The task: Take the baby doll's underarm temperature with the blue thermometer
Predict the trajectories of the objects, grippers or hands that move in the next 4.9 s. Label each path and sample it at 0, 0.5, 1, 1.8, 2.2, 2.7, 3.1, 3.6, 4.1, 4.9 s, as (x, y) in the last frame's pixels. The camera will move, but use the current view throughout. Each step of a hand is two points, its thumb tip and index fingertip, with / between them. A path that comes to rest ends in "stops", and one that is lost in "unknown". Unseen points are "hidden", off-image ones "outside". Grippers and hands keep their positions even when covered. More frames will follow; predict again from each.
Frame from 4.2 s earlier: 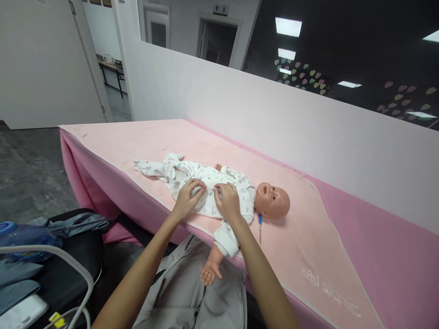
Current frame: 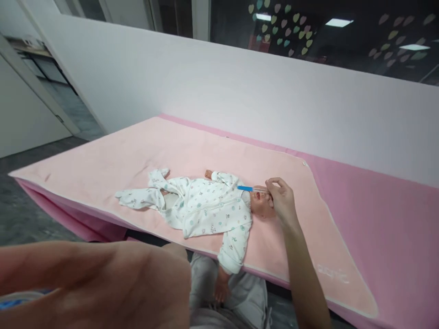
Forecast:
blue-tipped glass thermometer: (254, 190) (244, 176) (260, 178) (298, 193) (268, 236) (268, 237) stops
right hand: (268, 181)/(269, 184) (254, 163)/(255, 166) (262, 170)/(263, 172) (294, 186)/(289, 185) (283, 239)/(281, 237) (247, 218)/(243, 212) (238, 202)/(230, 195) (236, 204)/(228, 195) (238, 204)/(229, 196) (239, 203)/(237, 197)

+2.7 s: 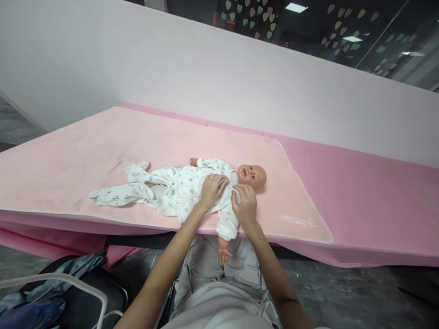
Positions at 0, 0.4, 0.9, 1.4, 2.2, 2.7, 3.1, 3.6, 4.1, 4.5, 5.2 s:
white patterned baby onesie: (187, 189) (188, 188) (195, 182) stops
left hand: (228, 181)/(229, 181) (222, 183)/(224, 182) (222, 183)/(223, 182) (222, 181)/(224, 180) (223, 181)/(221, 180) (224, 182)/(225, 180) (225, 181)/(224, 178) (224, 181)/(224, 179) (212, 189)/(215, 186) (209, 189)/(212, 186) (213, 189)/(214, 185)
right hand: (237, 192)/(232, 188) (227, 181)/(218, 177) (225, 184)/(217, 176) (227, 183)/(218, 176) (227, 183)/(225, 176) (230, 179)/(229, 172) (231, 180)/(227, 173) (231, 183)/(227, 178) (220, 188)/(216, 182) (219, 187)/(215, 187) (218, 188)/(216, 187)

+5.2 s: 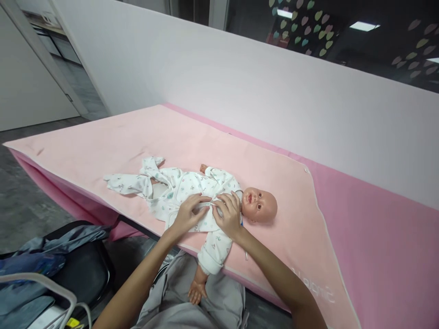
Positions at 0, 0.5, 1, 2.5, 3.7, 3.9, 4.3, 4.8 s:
blue-tipped glass thermometer: (244, 243) (244, 243) (244, 243) (244, 243) (244, 243) (244, 243) (246, 251) (223, 196)
left hand: (208, 206)/(211, 201) (208, 207)/(211, 201) (207, 207)/(212, 201) (195, 210)/(196, 204) (223, 195)/(228, 191) (234, 207)/(240, 196) (227, 203)/(237, 189) (219, 174)/(222, 169)
right hand: (215, 206)/(213, 204) (215, 207)/(211, 205) (213, 211)/(208, 209) (203, 203)/(202, 204) (238, 234)/(248, 243) (243, 256)/(252, 256) (271, 264)/(269, 265) (246, 206)/(248, 209)

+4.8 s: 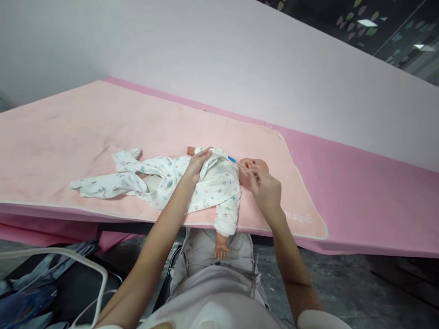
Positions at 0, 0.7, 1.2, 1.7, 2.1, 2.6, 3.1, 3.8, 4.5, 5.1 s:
left hand: (213, 152)/(212, 147) (225, 156)/(226, 146) (217, 153)/(210, 154) (216, 153)/(208, 158) (216, 153)/(208, 157) (217, 153)/(208, 157) (216, 153)/(208, 157) (216, 153)/(208, 157) (220, 151)/(217, 153) (217, 151)/(217, 157)
right hand: (249, 173)/(249, 176) (226, 162)/(224, 166) (224, 169)/(223, 172) (256, 154)/(251, 157) (261, 156)/(250, 162) (263, 158)/(255, 157) (272, 156)/(261, 154) (265, 157)/(255, 158) (264, 155)/(255, 157) (222, 164)/(220, 160)

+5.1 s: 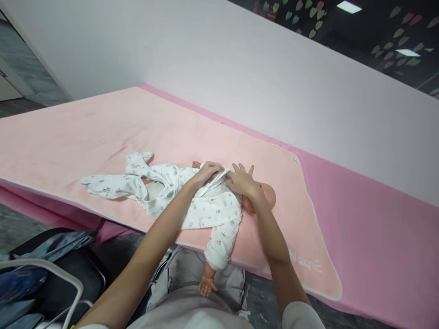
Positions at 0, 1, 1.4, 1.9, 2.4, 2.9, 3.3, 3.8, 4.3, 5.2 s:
blue-tipped glass thermometer: hidden (246, 174) (241, 172) (241, 173) (242, 175) (242, 176) (242, 176) (241, 176) (252, 181) (249, 248)
left hand: (224, 170)/(223, 175) (221, 177)/(222, 179) (217, 170)/(217, 171) (217, 166)/(218, 170) (215, 171)/(217, 171) (216, 171)/(218, 171) (216, 172)/(217, 171) (215, 173)/(214, 172) (228, 181)/(228, 179) (232, 192)/(234, 190)
right hand: (227, 183)/(226, 179) (265, 172)/(259, 181) (259, 176)/(254, 183) (258, 178)/(254, 182) (259, 179)/(256, 182) (260, 180)/(257, 183) (258, 180)/(255, 182) (257, 178)/(252, 183) (266, 182)/(258, 188) (248, 246)/(251, 254)

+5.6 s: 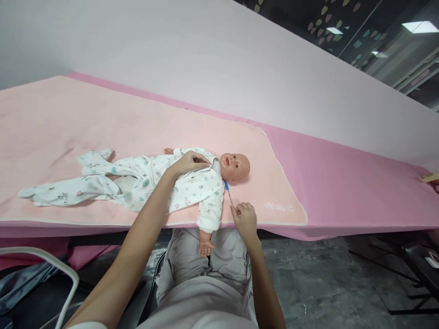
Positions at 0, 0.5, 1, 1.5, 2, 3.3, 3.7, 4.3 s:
white patterned baby onesie: (162, 180) (164, 181) (172, 183) (177, 191) stops
right hand: (233, 206)/(236, 216) (218, 180)/(215, 181) (215, 171)/(211, 165) (213, 169)/(212, 166) (213, 169)/(209, 164) (209, 173)/(204, 171) stops

